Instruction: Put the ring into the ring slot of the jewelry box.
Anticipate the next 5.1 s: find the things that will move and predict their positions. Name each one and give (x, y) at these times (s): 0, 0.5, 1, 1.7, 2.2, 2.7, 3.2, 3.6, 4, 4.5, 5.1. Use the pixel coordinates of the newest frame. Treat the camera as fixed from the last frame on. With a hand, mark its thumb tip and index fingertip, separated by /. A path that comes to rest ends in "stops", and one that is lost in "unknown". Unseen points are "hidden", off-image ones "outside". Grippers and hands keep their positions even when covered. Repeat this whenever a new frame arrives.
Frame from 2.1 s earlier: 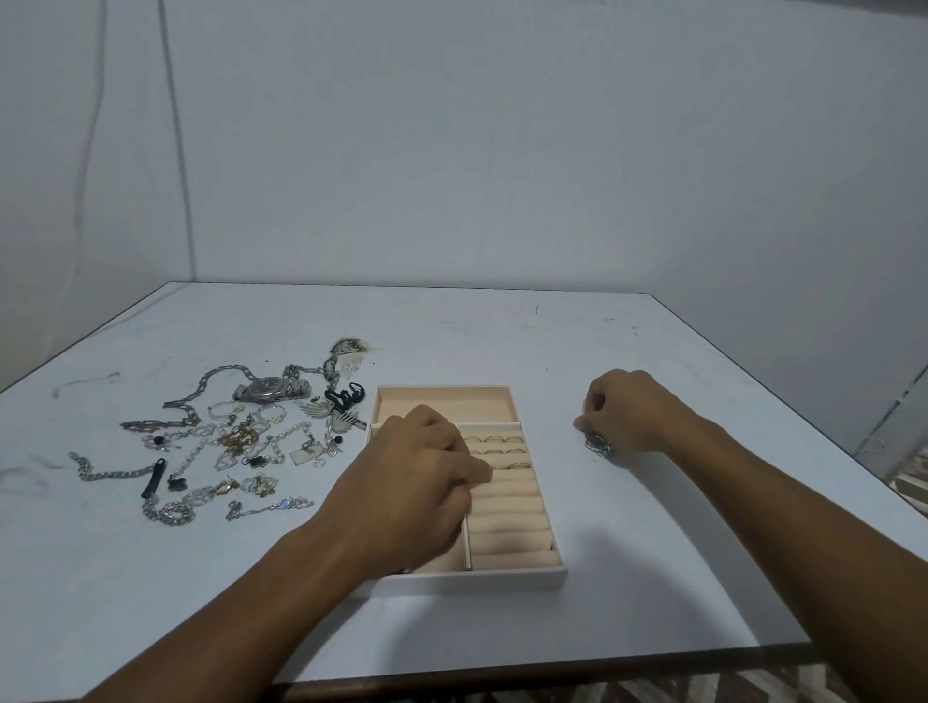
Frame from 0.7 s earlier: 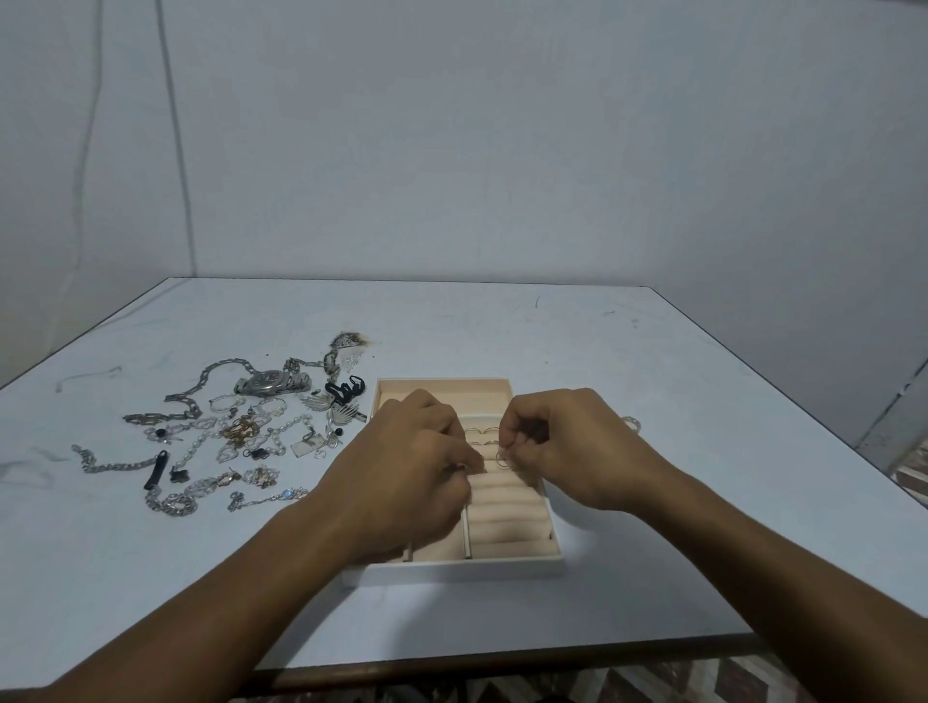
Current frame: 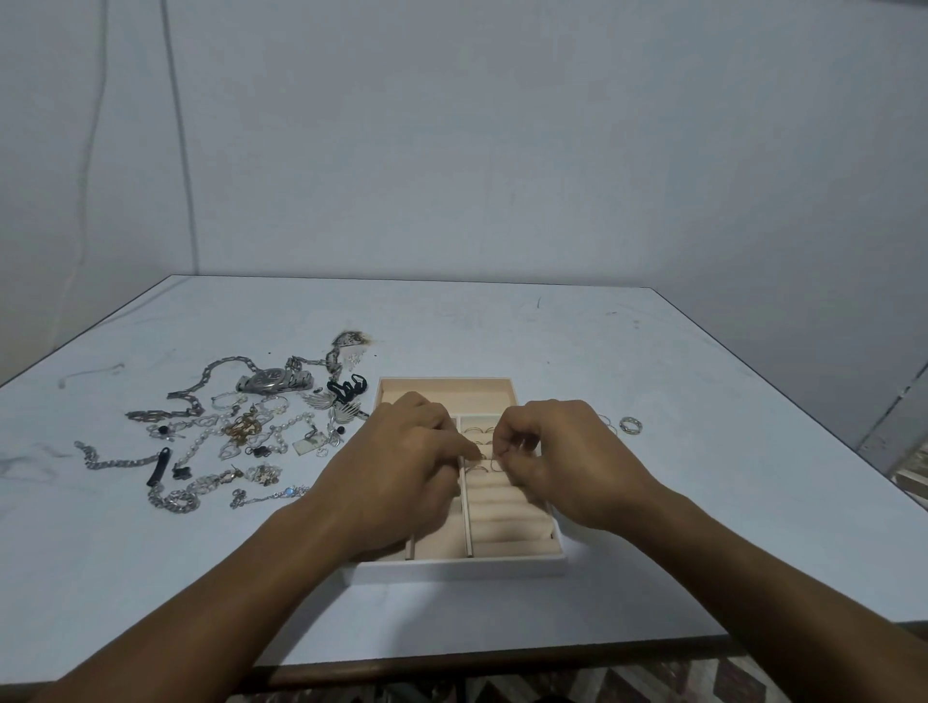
thin gold ring: hidden hidden hidden hidden hidden (614, 393) (528, 445) (519, 464) (521, 470) hidden hidden
left hand: (450, 459)/(481, 460) (451, 443)/(469, 440) (452, 443)/(474, 438) (531, 390)/(546, 392) (566, 407)/(576, 412) (536, 404)/(544, 405) (476, 410)/(483, 410) (467, 439)/(473, 438) (484, 455)/(485, 455) (545, 417)/(551, 420) (618, 430)/(616, 410)
right hand: (506, 444)/(498, 458) (513, 458)/(493, 463) (516, 464)/(486, 459) (634, 409)/(620, 407) (604, 420)/(591, 417) (618, 386)/(618, 390) (536, 429)/(525, 435) (525, 452)/(516, 459) (530, 462)/(502, 457) (601, 430)/(571, 424) (635, 424)/(634, 425)

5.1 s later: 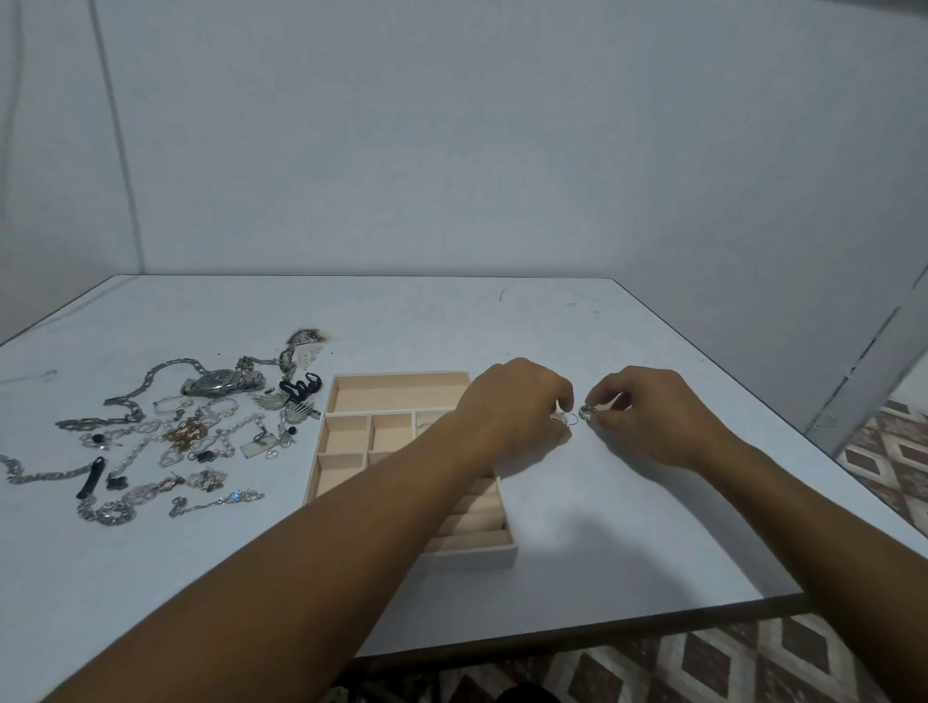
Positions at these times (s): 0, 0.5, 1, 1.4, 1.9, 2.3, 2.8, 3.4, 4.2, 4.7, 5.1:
ornate wide ring: hidden (556, 417) (512, 395) (469, 373) (437, 430) (434, 470) stops
chunky silver ring: (587, 413) (587, 414) (594, 388) (545, 370) (480, 417) (480, 455) (482, 442) (481, 448) (471, 470) stops
left hand: (572, 419)/(571, 399) (566, 427)/(567, 419) (522, 369)/(534, 363) (458, 364)/(477, 366) (433, 425)/(446, 415) (445, 460)/(454, 453) (447, 468)/(458, 462) (443, 472)/(455, 469) (436, 445)/(441, 438) (439, 443)/(444, 439) (458, 426)/(469, 421)
right hand: (589, 412)/(588, 413) (590, 418)/(593, 424) (593, 387)/(603, 398) (554, 365)/(549, 379) (490, 399)/(484, 418) (485, 425)/(479, 442) (496, 427)/(481, 431) (489, 439)/(482, 437) (472, 459)/(462, 456) (473, 465)/(456, 461) (477, 474)/(453, 465)

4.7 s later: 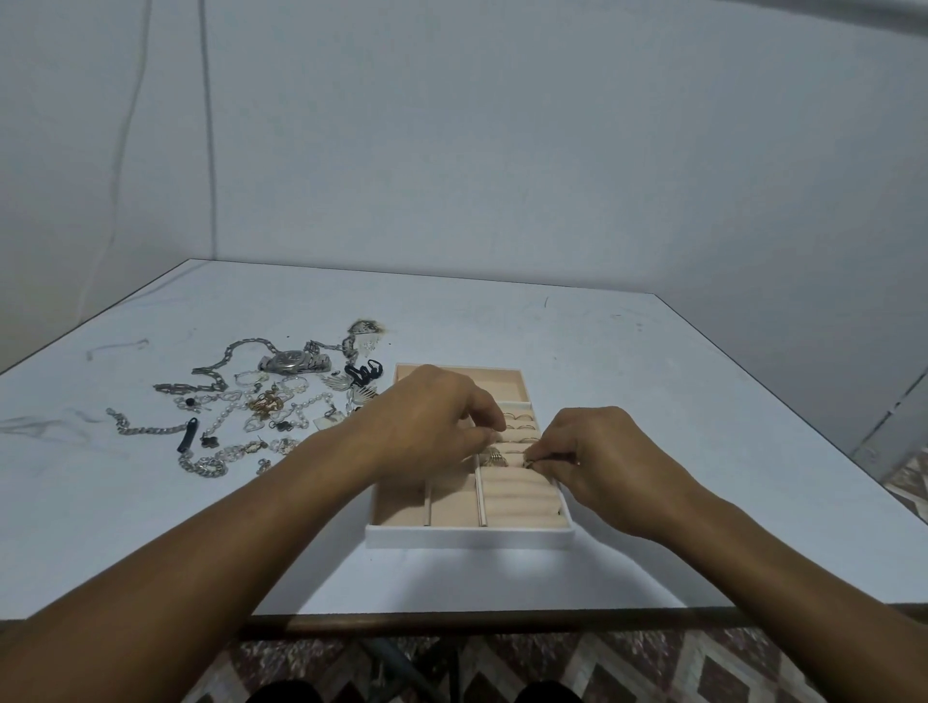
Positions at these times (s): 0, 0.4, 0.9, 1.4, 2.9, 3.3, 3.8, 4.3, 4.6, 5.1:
thin band ring: (591, 417) (591, 417) (591, 417) (590, 420) hidden (500, 470) (497, 476) stops
thin band ring: hidden hidden (623, 413) (615, 423) (561, 427) (549, 454) (554, 466) (549, 466) (539, 472) (539, 477)
left hand: (504, 431)/(506, 427) (521, 416)/(529, 414) (583, 413)/(585, 399) (580, 417)/(586, 416) (527, 405)/(531, 407) (508, 463)/(503, 456) (505, 466)/(507, 460) (508, 477)/(504, 487) (507, 472)/(502, 486) (511, 425)/(513, 425)
right hand: (532, 454)/(514, 450) (536, 462)/(512, 453) (635, 410)/(621, 407) (615, 421)/(619, 424) (577, 422)/(570, 424) (568, 447)/(555, 450) (568, 455)/(552, 459) (559, 456)/(546, 459) (546, 459)/(540, 468) (540, 467)/(528, 474)

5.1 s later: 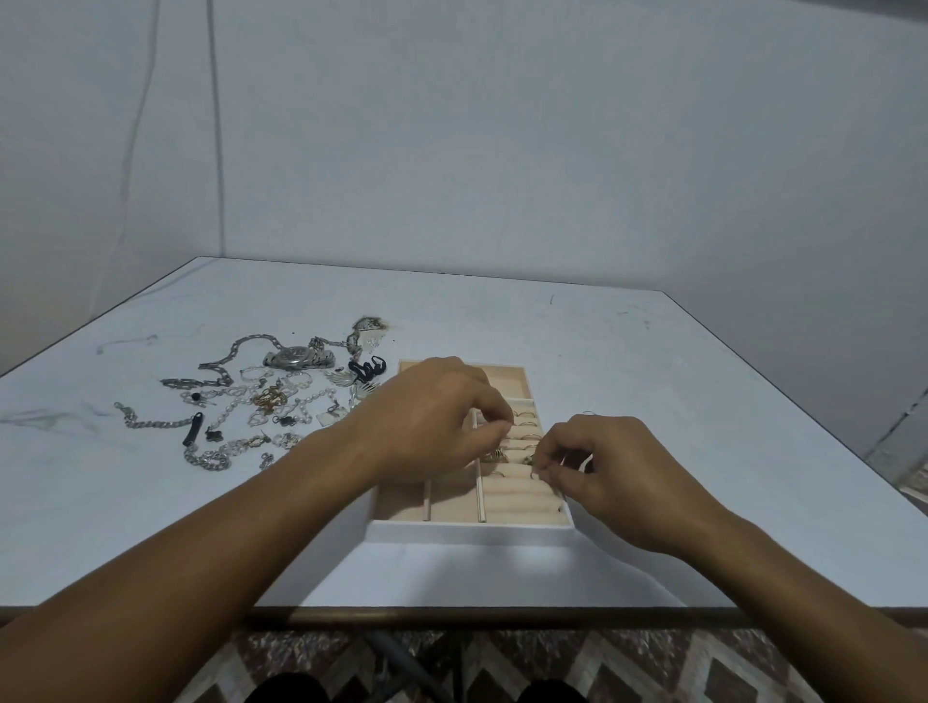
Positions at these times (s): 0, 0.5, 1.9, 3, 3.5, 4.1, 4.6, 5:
thin band ring: hidden (591, 417) (592, 419) (502, 456) hidden hidden hidden (494, 485)
thin band ring: hidden hidden (599, 437) (548, 467) (547, 474) (542, 476) (540, 477) (541, 484)
left hand: (512, 421)/(513, 422) (526, 410)/(534, 412) (588, 414)/(592, 407) (502, 455)/(506, 448) (515, 479)/(519, 476) (511, 491)/(504, 500) (509, 478)/(519, 474) (503, 475)/(514, 468)
right hand: (541, 464)/(529, 471) (549, 468)/(525, 470) (600, 430)/(609, 437) (563, 456)/(555, 463) (559, 464)/(547, 472) (553, 461)/(540, 470) (547, 467)/(533, 478) (545, 469)/(532, 478)

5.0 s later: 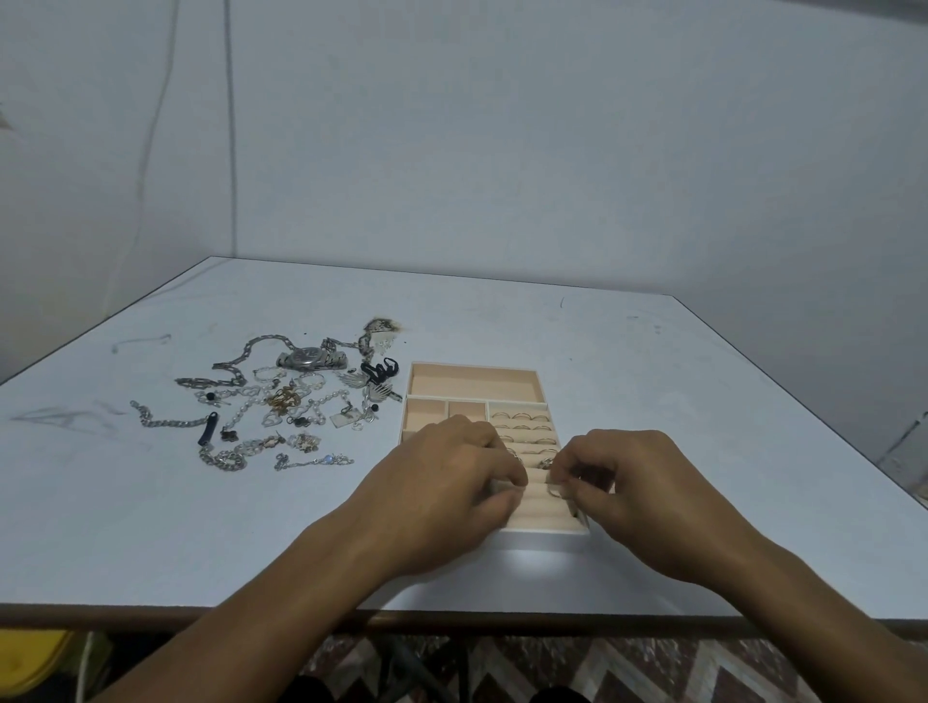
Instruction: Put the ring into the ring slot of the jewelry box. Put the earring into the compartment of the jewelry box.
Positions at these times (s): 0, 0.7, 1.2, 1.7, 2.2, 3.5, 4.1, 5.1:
ribbed silver earring: (377, 393) (377, 393) hidden hidden hidden (467, 422) (463, 425) (474, 426)
ribbed silver earring: (354, 380) (354, 380) hidden hidden hidden (387, 358) (396, 355) (468, 412)
left hand: (520, 479)/(531, 472) (515, 477)/(528, 466) (389, 400)/(400, 396) (355, 373)/(358, 372) (358, 379)/(362, 366) (391, 356)/(391, 353) (400, 347)/(404, 352) (469, 407)/(470, 407)
right hand: (562, 474)/(549, 483) (562, 489)/(541, 493) (459, 428)/(445, 434) (386, 376)/(365, 383) (387, 387)/(371, 388) (479, 404)/(464, 417) (464, 406)/(461, 408) (497, 384)/(490, 390)

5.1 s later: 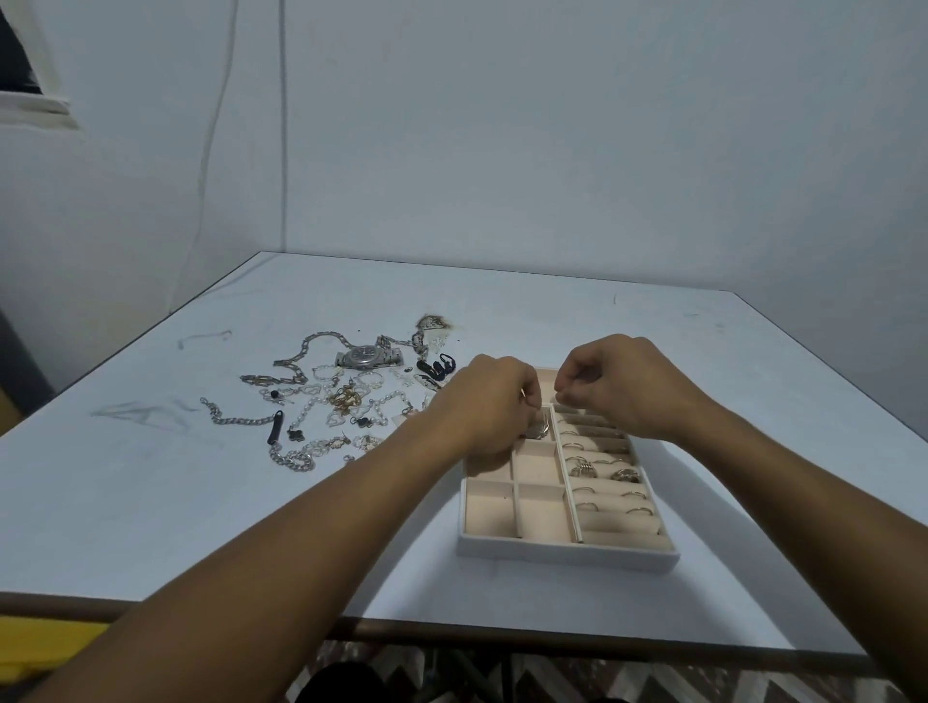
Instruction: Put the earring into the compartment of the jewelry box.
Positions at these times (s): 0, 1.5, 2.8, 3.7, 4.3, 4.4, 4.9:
pearl hoop earring: (368, 381) hidden hidden (386, 371) (483, 404) (482, 409) (481, 424)
pearl hoop earring: (328, 373) hidden hidden (330, 371) (343, 353) (363, 350) (439, 385)
left hand: (534, 411)/(537, 412) (399, 355)/(412, 352) (328, 377)/(326, 364) (321, 377)/(327, 373) (349, 344)/(356, 341) (365, 342)/(373, 338) (448, 371)/(451, 372)
right hand: (565, 389)/(558, 394) (482, 366)/(476, 366) (383, 377)/(384, 382) (392, 356)/(395, 350) (493, 393)/(494, 386) (493, 397)/(492, 391) (503, 405)/(488, 409)

